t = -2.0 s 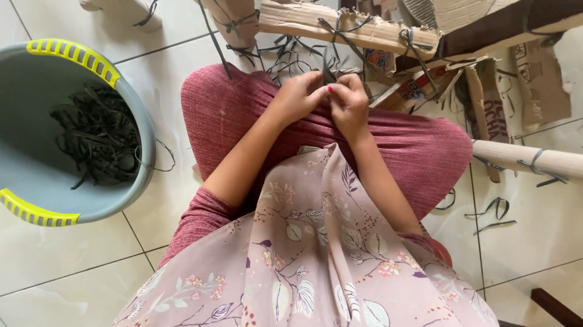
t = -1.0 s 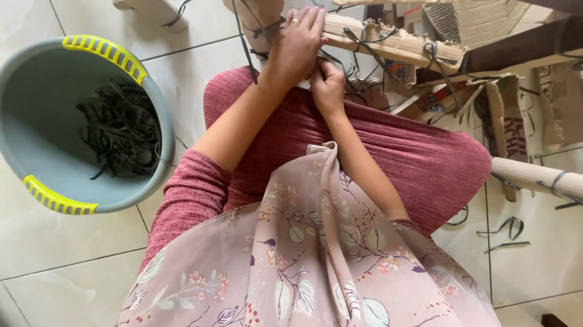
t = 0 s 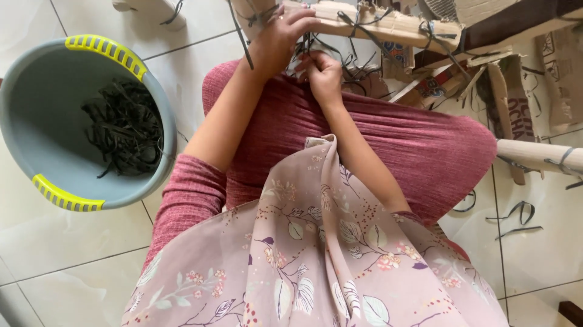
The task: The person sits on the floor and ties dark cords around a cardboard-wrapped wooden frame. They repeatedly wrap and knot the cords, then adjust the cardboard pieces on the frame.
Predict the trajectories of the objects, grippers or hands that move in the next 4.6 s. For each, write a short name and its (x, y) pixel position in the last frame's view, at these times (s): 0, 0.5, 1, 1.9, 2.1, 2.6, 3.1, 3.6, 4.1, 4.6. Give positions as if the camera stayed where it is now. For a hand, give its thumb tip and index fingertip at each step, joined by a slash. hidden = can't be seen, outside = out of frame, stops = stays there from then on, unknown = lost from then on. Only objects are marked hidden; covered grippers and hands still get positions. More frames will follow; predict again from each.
dark cord: (308, 41) (301, 29) (299, 27) (304, 11) (307, 13) (304, 10) (301, 14) (305, 11) (303, 23) (302, 25)
left hand: (294, 33)/(317, 23) (283, 30)/(292, 33) (295, 13)/(294, 17) (305, 21)/(301, 30) (305, 21)/(300, 30) (302, 10)/(296, 17) (294, 32)/(299, 1) (295, 15)/(291, 20) (297, 1)/(304, 9) outside/(312, 3)
right hand: (306, 62)/(299, 64) (302, 61)/(300, 68) (283, 62)/(291, 67) (306, 24)/(307, 19) (308, 28)/(308, 24) (307, 28)/(305, 22) (309, 31)/(304, 20) (309, 24)/(305, 22) (314, 46)/(308, 51) (300, 44)/(303, 46)

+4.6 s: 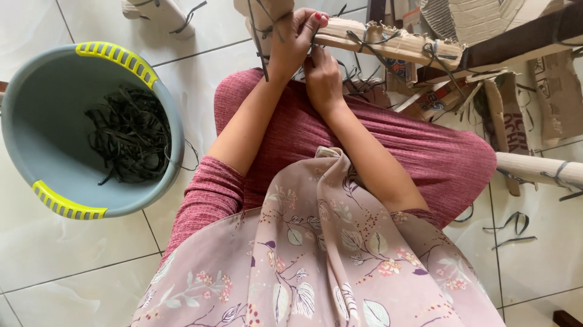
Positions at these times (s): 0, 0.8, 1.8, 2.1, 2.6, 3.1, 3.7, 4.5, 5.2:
left hand: (320, 15)/(324, 20) (304, 39)/(301, 36) (316, 38)/(312, 44) (313, 33)/(308, 42) (309, 30)/(306, 35) (309, 53)/(316, 19) (306, 48)/(293, 10) (305, 25)/(309, 25) (327, 116)/(324, 123)
right hand: (309, 57)/(312, 59) (312, 66)/(308, 67) (325, 30)/(320, 34) (318, 45)/(322, 33) (311, 50)/(313, 43) (316, 40)/(313, 46) (308, 49)/(307, 52) (312, 67)/(307, 58) (343, 105)/(344, 101)

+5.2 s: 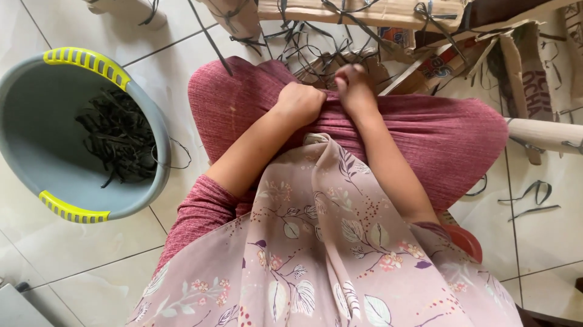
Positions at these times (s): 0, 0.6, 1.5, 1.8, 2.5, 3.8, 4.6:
cardboard-wrapped dark wooden chair frame: (383, 11) (383, 11) (383, 11) (383, 11) (383, 11) outside outside
left hand: (318, 97)/(316, 105) (318, 91)/(313, 100) (321, 95)/(319, 92) (320, 96)/(317, 97) (239, 27)/(191, 23) outside outside
right hand: (335, 82)/(335, 78) (341, 71)/(334, 73) (302, 70)/(312, 26) (301, 61)/(302, 56) (365, 57)/(390, 31) outside (244, 36)/outside

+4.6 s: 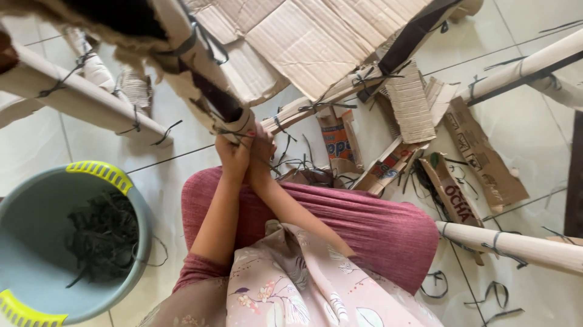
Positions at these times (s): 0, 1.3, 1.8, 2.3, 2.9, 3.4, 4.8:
cardboard-wrapped dark wooden chair frame: (291, 50) (329, 66) (323, 110) (328, 77) (309, 69) (265, 68) (244, 66)
left hand: (253, 132)/(247, 131) (383, 116)/(352, 102) (265, 122)/(267, 114) (228, 74)/(206, 57) (211, 89)/(191, 81) (187, 95)/(168, 90) (320, 105)/(307, 81)
right hand: (239, 160)/(250, 134) (333, 102)/(357, 80) (346, 146)/(372, 131) (338, 128)/(371, 125) (325, 133)/(349, 122) (312, 97)/(321, 87) (312, 150)/(319, 142)

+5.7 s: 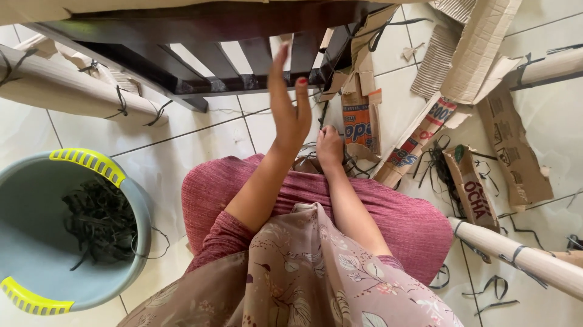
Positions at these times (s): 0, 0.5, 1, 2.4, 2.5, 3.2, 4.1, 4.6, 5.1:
cardboard-wrapped dark wooden chair frame: (246, 41) (249, 47) (242, 39) (237, 53) stops
long flat cardboard strip: hidden hidden hidden (321, 1) (321, 1) outside outside outside outside
left hand: (299, 79)/(284, 52) (304, 59)/(306, 61) (303, 56)/(304, 57) (394, 60)/(394, 51) (398, 72)/(398, 58) (403, 84)/(399, 65) (405, 78)/(403, 63) (401, 29)/(394, 27) (401, 36)/(393, 31)
right hand: (321, 131)/(322, 133) (326, 135)/(326, 138) (361, 165)/(361, 170) (409, 88)/(407, 85) (411, 77)/(409, 74) (351, 0)/outside (404, 43)/(412, 31) (452, 8)/(470, 8) outside

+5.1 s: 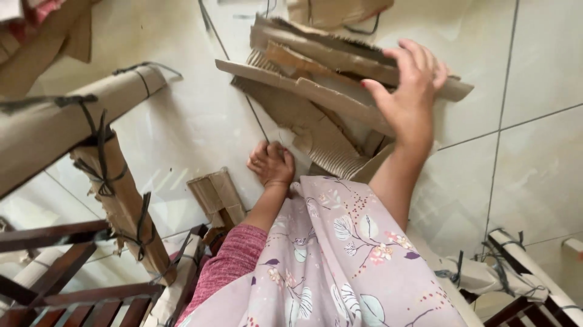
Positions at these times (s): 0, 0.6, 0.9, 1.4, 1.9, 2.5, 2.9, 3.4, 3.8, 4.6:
cardboard-wrapped dark wooden chair frame: (91, 241) (91, 241) (91, 241) (91, 241) (91, 241) (91, 241) (91, 241) (91, 241) (91, 241) (118, 258)
long flat cardboard strip: (305, 94) (305, 94) (288, 158) (250, 204) (247, 285) (229, 302) (220, 324) outside outside hidden
rolled brown cardboard piece: (310, 65) (351, 87) (337, 122) (308, 171) (292, 243) (282, 277) (269, 300) (281, 297) stops
curved corrugated cardboard sheet: (364, 58) (404, 22) (370, 86) (351, 134) (315, 216) (295, 269) (269, 304) outside outside outside
left hand: (286, 152)/(277, 146) (288, 159)/(277, 149) (293, 164)/(283, 155) (292, 211)/(283, 202) (290, 255)/(281, 236) (274, 308)/(273, 288) (240, 324)/(240, 301) outside outside outside
right hand: (363, 81)/(384, 53) (333, 54)/(340, 48) (287, 116)/(318, 101) (274, 189)/(287, 152) (266, 256)/(271, 232) (256, 289)/(260, 272) (246, 311)/(251, 307) outside outside (59, 308)/(55, 315)

